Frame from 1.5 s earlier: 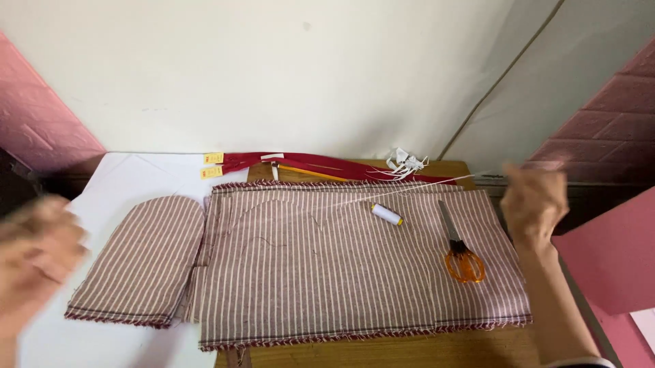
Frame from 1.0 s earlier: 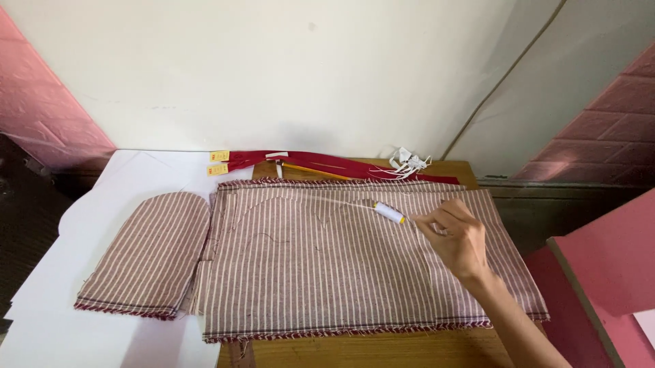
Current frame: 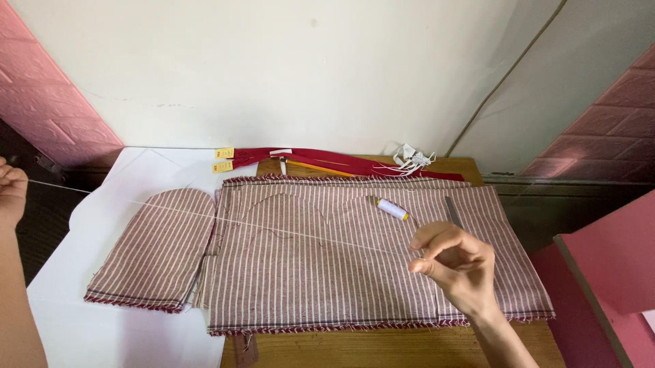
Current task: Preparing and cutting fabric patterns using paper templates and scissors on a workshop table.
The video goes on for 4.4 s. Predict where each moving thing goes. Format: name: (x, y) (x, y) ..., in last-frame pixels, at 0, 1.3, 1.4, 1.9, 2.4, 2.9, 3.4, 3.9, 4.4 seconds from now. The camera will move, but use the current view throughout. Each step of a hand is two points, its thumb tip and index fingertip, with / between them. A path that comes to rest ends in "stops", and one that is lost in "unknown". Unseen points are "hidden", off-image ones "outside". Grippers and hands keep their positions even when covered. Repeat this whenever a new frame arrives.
white sewing thread: (220, 219) (236, 210) (239, 212) (257, 210) (276, 203) (292, 192) (307, 184) (301, 186) (302, 189)
sewing needle: hidden outside outside outside (9, 150) (95, 173) (157, 174) (159, 181) (165, 189)
left hand: outside (12, 180)/outside (3, 186)/outside (20, 186)/outside (49, 172)/(17, 159) (105, 176)/(105, 177) (152, 173)/(148, 176) (154, 183)/(148, 188) (157, 187)/(149, 201)
right hand: (416, 267)/(429, 260) (432, 237)/(449, 235) (435, 240)/(455, 236) (474, 245)/(491, 232) (479, 223)/(484, 219) (463, 199)/(468, 189) (453, 184)/(458, 182) (441, 178)/(445, 176) (440, 183)/(442, 176)

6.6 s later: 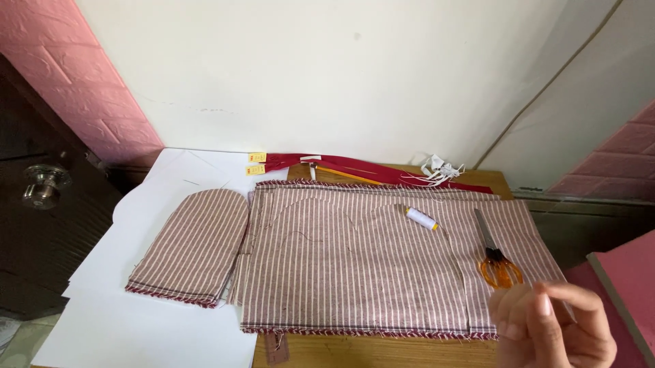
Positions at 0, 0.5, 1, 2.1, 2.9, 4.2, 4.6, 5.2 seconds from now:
rounded striped fabric pouch: (192, 247) (192, 247) (192, 247) (192, 247) (192, 247) (318, 229) (322, 215) (340, 242)
white arched paper template: (157, 197) (157, 197) (145, 201) (116, 167) (354, 261) (386, 282) stops

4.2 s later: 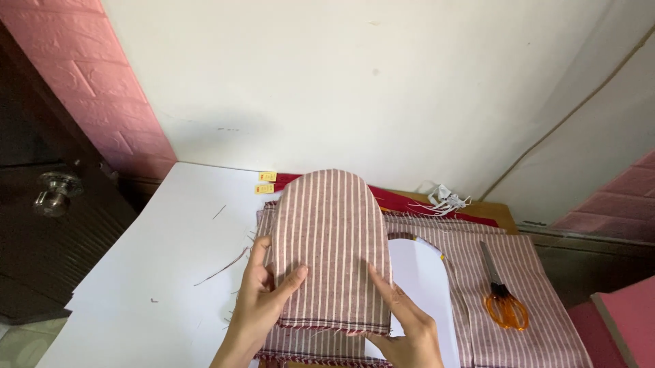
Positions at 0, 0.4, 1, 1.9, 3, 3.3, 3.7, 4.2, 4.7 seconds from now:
rounded striped fabric pouch: (332, 254) (337, 240) (359, 271) (348, 276) (347, 279) (345, 281) (344, 266) (343, 271) (326, 240)
left hand: (304, 271)/(288, 243) (317, 273)/(293, 233) (329, 265)/(327, 244) (332, 268)/(339, 253) (337, 263)/(343, 241) (340, 259)/(347, 226) (338, 240)/(339, 228) (308, 204)/(311, 196) (282, 248)/(280, 240)
right hand: (359, 331)/(375, 271) (369, 317)/(386, 270) (407, 263)/(422, 258) (392, 287)/(414, 243) (386, 270)/(384, 234) (385, 263)/(378, 247) (391, 235)/(386, 228) (386, 203)/(383, 198) (373, 200)/(371, 198)

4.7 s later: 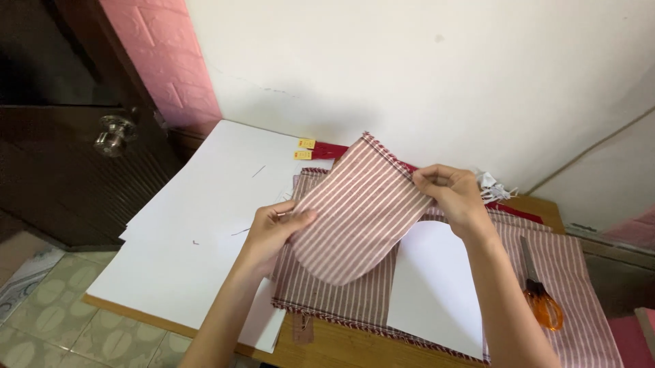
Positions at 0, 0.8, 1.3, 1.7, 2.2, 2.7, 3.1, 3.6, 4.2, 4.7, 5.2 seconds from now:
rounded striped fabric pouch: (358, 212) (405, 193) (246, 189) (252, 243) (261, 239) (277, 261) (282, 260) (290, 253) (294, 246) (302, 235) (284, 199)
left hand: (316, 213)/(314, 205) (226, 194)/(221, 183) (152, 164)/(210, 208) (225, 230)/(229, 213) (226, 225)/(224, 222) (229, 216)/(251, 222) (243, 213)/(246, 239) (249, 210)/(259, 240) (252, 211)/(269, 214) (272, 234)/(274, 239) (295, 244)/(276, 233)
right hand: (413, 177)/(411, 175) (455, 198)/(437, 189) (285, 215)/(266, 213) (237, 300)/(217, 288) (245, 292)/(223, 278) (276, 334)/(254, 326) (278, 326)/(256, 324) (284, 330)/(265, 319) (294, 309)/(269, 310) (299, 301)/(277, 297) (362, 261)/(367, 236)

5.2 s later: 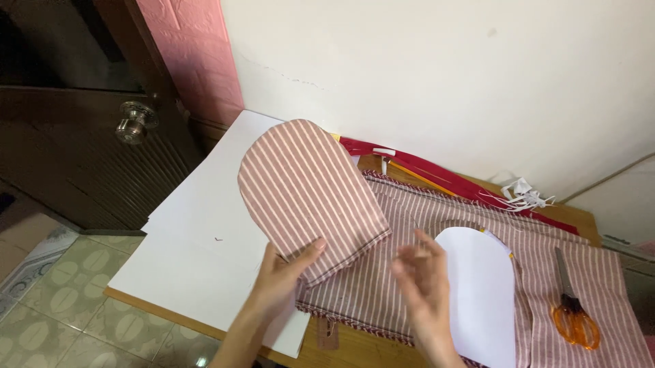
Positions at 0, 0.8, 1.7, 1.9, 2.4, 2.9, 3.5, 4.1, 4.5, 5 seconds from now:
rounded striped fabric pouch: (310, 199) (371, 223) (376, 227) (425, 266) (433, 275) (367, 223) (370, 226) (352, 218) (357, 227) (357, 230)
left hand: (322, 248)/(299, 234) (376, 281)/(373, 270) (369, 287)/(374, 283) (388, 286)/(392, 253) (376, 300)/(380, 240) (334, 207)/(327, 184) (333, 189)/(335, 168) (287, 178)/(288, 165) (292, 194)/(296, 188) (296, 193)/(292, 183)
right hand: (393, 271)/(398, 244) (408, 253)/(397, 237) (418, 250)/(389, 231) (419, 246)/(388, 229) (408, 248)/(388, 236) (414, 258)/(422, 252) (379, 273)/(368, 268) (402, 285)/(405, 275) (404, 273)/(409, 267) (397, 275)/(396, 267)

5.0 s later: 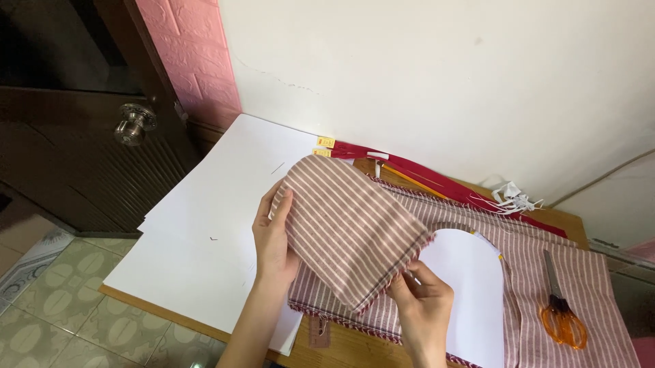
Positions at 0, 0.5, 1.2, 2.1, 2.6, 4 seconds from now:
rounded striped fabric pouch: (350, 229) (321, 217) (332, 233) (371, 256) (376, 271) (373, 260)
white arched paper template: hidden (396, 271) (483, 305) stops
left hand: (291, 192)/(287, 183) (259, 180)/(256, 175) (312, 181)/(312, 176) (345, 244)/(349, 239) (343, 235)/(352, 241) (373, 303)/(375, 287)
right hand: (388, 273)/(388, 266) (423, 282)/(424, 270) (341, 303)/(337, 284) (405, 236)/(401, 240) (400, 229)/(383, 238) (491, 307)/(530, 298)

